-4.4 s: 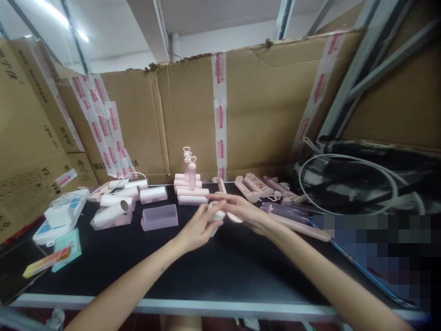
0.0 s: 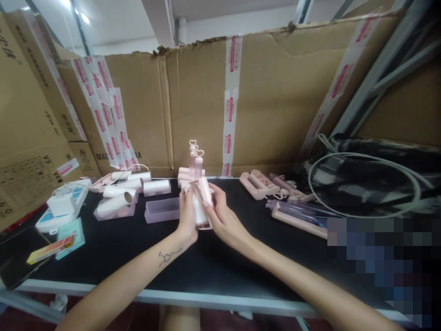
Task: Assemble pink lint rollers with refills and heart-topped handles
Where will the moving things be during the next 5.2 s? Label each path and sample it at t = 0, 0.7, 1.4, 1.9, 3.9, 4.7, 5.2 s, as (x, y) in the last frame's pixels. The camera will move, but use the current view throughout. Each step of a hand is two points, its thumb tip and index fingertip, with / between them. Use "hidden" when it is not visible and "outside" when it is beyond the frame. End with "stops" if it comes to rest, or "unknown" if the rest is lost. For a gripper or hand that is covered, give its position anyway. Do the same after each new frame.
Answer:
white lint refill roll: (198, 208) (198, 205) (187, 258) (189, 225) (207, 230) stops
pink roller frame: (206, 195) (210, 212) (199, 259) (203, 225) (208, 220) stops
translucent purple roller cover: (162, 210) (162, 210) (162, 210) (162, 210) (208, 235) stops
left hand: (192, 187)/(193, 186) (217, 224)/(208, 184) (195, 277)/(196, 232) (196, 243)/(192, 202) (196, 236)/(197, 212) stops
right hand: (206, 202)/(209, 183) (215, 209)/(215, 191) (207, 256)/(205, 256) (208, 243)/(195, 207) unknown

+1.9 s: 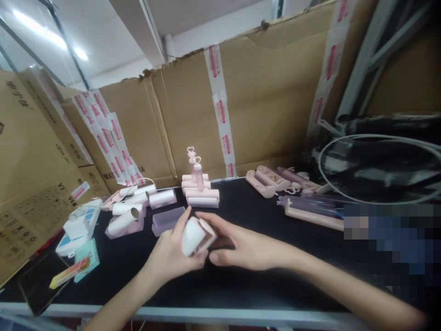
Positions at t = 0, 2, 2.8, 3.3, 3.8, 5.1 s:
white lint refill roll: (192, 236) (214, 239) (215, 240) (215, 239) (217, 238) (209, 248)
pink roller frame: (206, 234) (214, 228) (214, 228) (214, 228) (214, 227) (211, 234)
translucent purple roller cover: (167, 221) (215, 245) (213, 245) (213, 245) (216, 245) (205, 256)
translucent pink handle: hidden hidden (214, 219) (211, 219) (213, 210) (205, 214)
left hand: (202, 254)/(193, 211) (204, 247)/(202, 221) (205, 248)/(201, 221) (205, 246)/(200, 219) (208, 249)/(198, 226) (188, 181)/(214, 208)

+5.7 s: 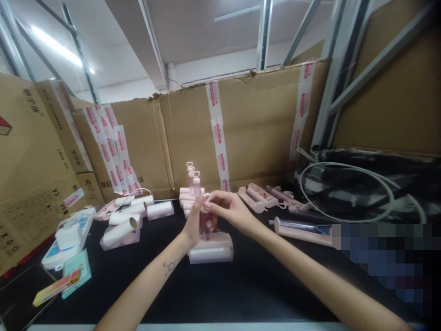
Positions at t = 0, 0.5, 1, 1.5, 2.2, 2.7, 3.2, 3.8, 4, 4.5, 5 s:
white lint refill roll: (211, 254) (211, 254) (209, 255) (208, 259) (228, 188) hidden hidden (216, 195) (211, 192) (216, 193) (216, 193)
pink roller frame: (212, 242) (213, 242) (211, 243) (210, 245) (228, 182) hidden hidden (216, 190) (210, 187) (215, 188) (215, 188)
translucent purple roller cover: (211, 258) (211, 258) (209, 259) (209, 263) (227, 192) hidden hidden (217, 199) (211, 194) (216, 196) (216, 196)
translucent pink handle: (206, 222) (207, 222) (207, 222) (203, 223) (247, 179) hidden hidden (219, 177) (214, 176) stops
pink heart-shaped handle cap: (207, 200) (207, 199) (203, 202) (201, 202) hidden hidden hidden (218, 163) (213, 162) stops
white lint refill roll: (160, 210) (160, 210) (160, 210) (160, 210) (160, 210) (160, 210) (160, 210) (160, 210) (160, 210) (163, 209) (180, 207)
translucent purple roller cover: (161, 215) (161, 215) (161, 215) (161, 215) (161, 215) (161, 215) (161, 215) (161, 215) (161, 215) (163, 214) (182, 213)
small clear-handled screwdriver: hidden hidden hidden hidden hidden hidden hidden hidden hidden (172, 242) (170, 232)
left hand: (201, 193)/(213, 210) (206, 195)/(210, 217) (205, 198)/(209, 217) (199, 197)/(208, 218) (201, 221)/(197, 205) (190, 214)/(186, 211) (191, 213)/(183, 198) (193, 211)/(187, 201) (194, 215)/(186, 199) (157, 216)/(159, 204) (174, 214)/(174, 198)
right hand: (206, 202)/(206, 205) (204, 205)/(211, 208) (201, 210)/(210, 209) (197, 207)/(200, 206) (236, 198)/(232, 184) unknown

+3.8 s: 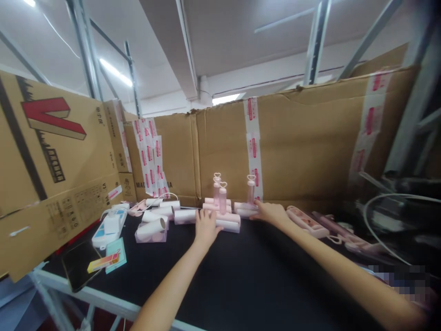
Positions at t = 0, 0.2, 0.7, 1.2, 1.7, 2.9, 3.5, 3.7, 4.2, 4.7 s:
white lint refill roll: (185, 216) (185, 216) (188, 216) (207, 217) (233, 231) hidden (241, 245) (235, 240) (233, 237) (244, 221)
translucent purple roller cover: (185, 222) (185, 222) (189, 221) (210, 223) (230, 222) (225, 224) (241, 239) (242, 246) stops
small clear-handled screwdriver: hidden hidden (205, 249) (207, 237) stops
left hand: (220, 224)/(214, 213) (221, 228)/(213, 211) (183, 221)/(186, 211) (202, 223)/(204, 207) (226, 240)/(244, 239) (216, 228)/(212, 212) (253, 260)/(233, 225) (244, 253)/(234, 227) (242, 251)/(240, 231) (215, 215)/(223, 210)
right hand: (249, 216)/(252, 206) (247, 211)/(250, 201) (210, 257)/(206, 251) (255, 213)/(251, 210) (247, 222)/(236, 230) unknown

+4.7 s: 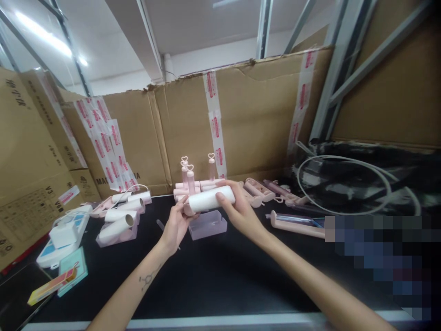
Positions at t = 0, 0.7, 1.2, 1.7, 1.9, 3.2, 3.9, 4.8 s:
white lint refill roll: (210, 200) (199, 209) (186, 203) (176, 207) (174, 205) (187, 217) (184, 208) (190, 218)
pink roller frame: (298, 227) (298, 227) (298, 227) (270, 216) (254, 211) (200, 223) (195, 213) (196, 218)
round pink roller end plug: (188, 208) (184, 209) (186, 195) (165, 196) (160, 195) hidden hidden hidden
left hand: (181, 200)/(190, 193) (203, 223)/(188, 190) (194, 208)/(190, 198) (161, 190)/(178, 198) (159, 190)/(179, 198) (194, 219)/(187, 206) (193, 212)/(185, 206) (196, 222)/(201, 209)
right hand: (220, 194)/(218, 186) (205, 214)/(203, 197) (245, 209)/(238, 202) (274, 219)/(263, 214) (250, 205)/(241, 193) (195, 239)/(197, 213) (200, 220)/(188, 202) (197, 224)/(187, 204)

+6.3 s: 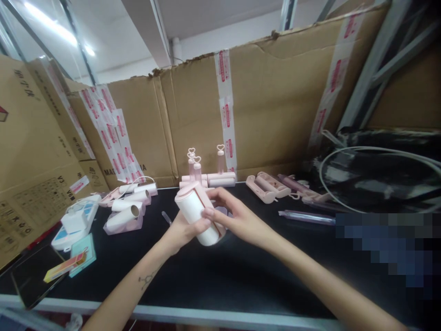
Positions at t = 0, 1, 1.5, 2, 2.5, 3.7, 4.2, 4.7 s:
white lint refill roll: (199, 219) (209, 235) (213, 234) (212, 234) (210, 240) (214, 238) (208, 243) (209, 246)
translucent purple roller cover: (222, 217) (211, 238) (213, 239) (212, 238) (211, 246) (216, 244) (210, 249) (209, 253)
pink roller frame: (209, 207) (207, 222) (211, 223) (211, 222) (212, 228) (214, 227) (207, 232) (212, 233)
translucent pink handle: hidden (287, 182) (289, 183) (254, 196) (210, 213) (209, 215) (208, 211) (209, 210)
left hand: (217, 223)/(216, 209) (200, 244)/(197, 216) (200, 242)/(198, 219) (199, 244)/(198, 218) (197, 246)/(199, 219) (206, 252)/(202, 224) (200, 254)/(194, 205) (224, 206)/(221, 206)
right hand: (206, 210)/(204, 199) (207, 225)/(207, 217) (281, 193)/(282, 192) unknown

